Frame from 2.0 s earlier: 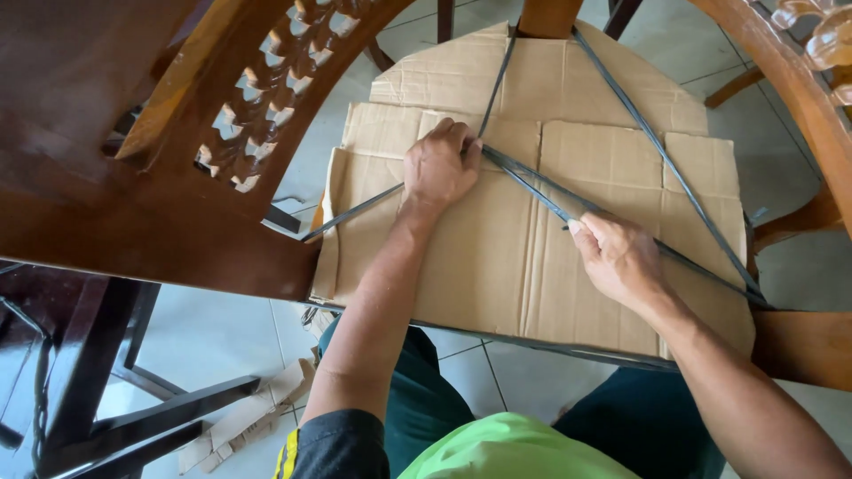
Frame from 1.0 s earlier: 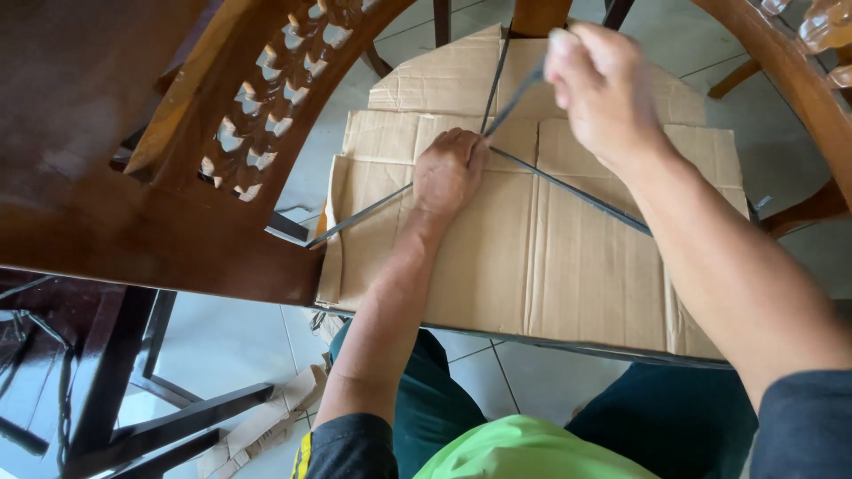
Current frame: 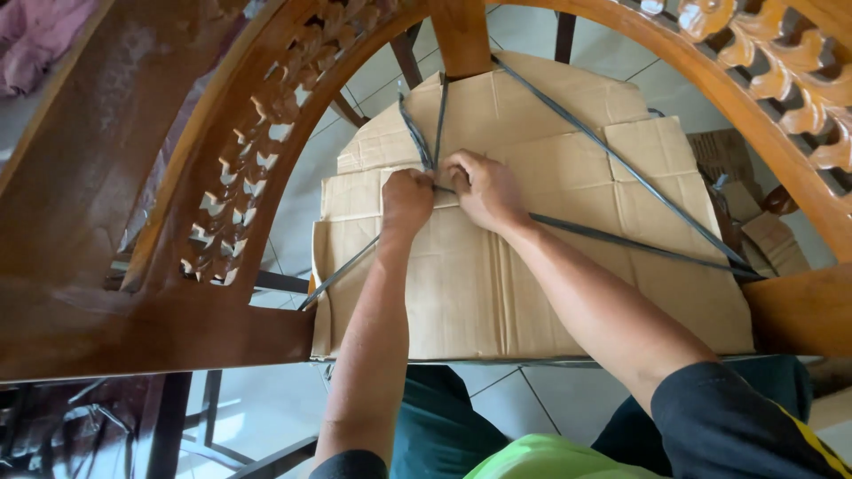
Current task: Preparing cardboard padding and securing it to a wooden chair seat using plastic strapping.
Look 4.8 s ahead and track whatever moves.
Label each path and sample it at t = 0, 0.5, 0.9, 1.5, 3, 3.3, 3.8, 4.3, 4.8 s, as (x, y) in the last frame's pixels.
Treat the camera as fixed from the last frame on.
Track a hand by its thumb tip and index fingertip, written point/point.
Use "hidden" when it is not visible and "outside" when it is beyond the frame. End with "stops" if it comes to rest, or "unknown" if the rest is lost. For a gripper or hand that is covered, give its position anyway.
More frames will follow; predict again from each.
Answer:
black plastic strapping: (439, 184) (435, 187) (437, 195) (435, 191) (450, 193) (456, 198) (475, 192) (534, 211) (537, 216)
left hand: (426, 176)/(428, 186) (427, 180)/(422, 195) (434, 179)/(427, 196) (432, 179)/(426, 195) (428, 180)/(428, 194) (432, 176)/(430, 192) (434, 178)/(432, 193) (522, 217)/(526, 197) (527, 211)/(529, 209)
right hand: (456, 173)/(444, 166) (450, 192)/(442, 189) (432, 213)/(441, 205) (427, 230)/(433, 232) (479, 195)/(483, 173) (500, 254)/(497, 225) (545, 196)/(543, 192) (562, 205)/(558, 205) (553, 215)/(555, 224)

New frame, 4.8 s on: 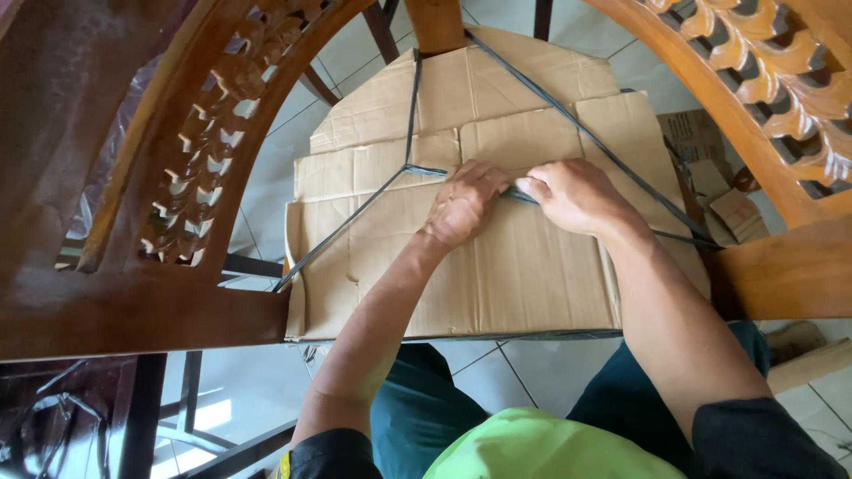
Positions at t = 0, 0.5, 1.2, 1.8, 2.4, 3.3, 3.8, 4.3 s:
left hand: (503, 187)/(505, 186) (514, 215)/(504, 191) (503, 184)/(497, 194) (507, 191)/(497, 197) (501, 196)/(506, 190) (507, 201)/(504, 191) stops
right hand: (527, 190)/(529, 199) (521, 209)/(528, 219) (516, 191)/(502, 163) (509, 222)/(523, 205) (527, 189)/(525, 188) (521, 189)/(519, 184) (516, 203)/(526, 199) (543, 160)/(550, 148)

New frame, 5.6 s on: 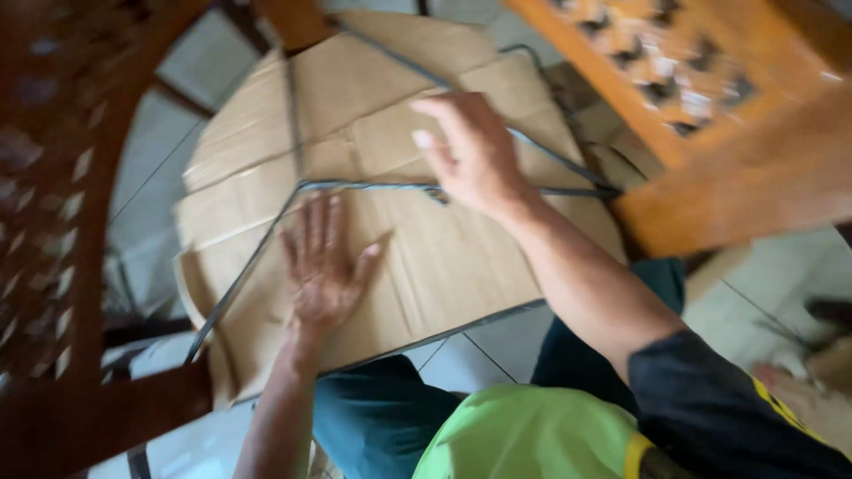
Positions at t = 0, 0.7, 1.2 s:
right hand: (423, 134)/(419, 106) (673, 329)/(640, 342) (682, 308)/(656, 318)

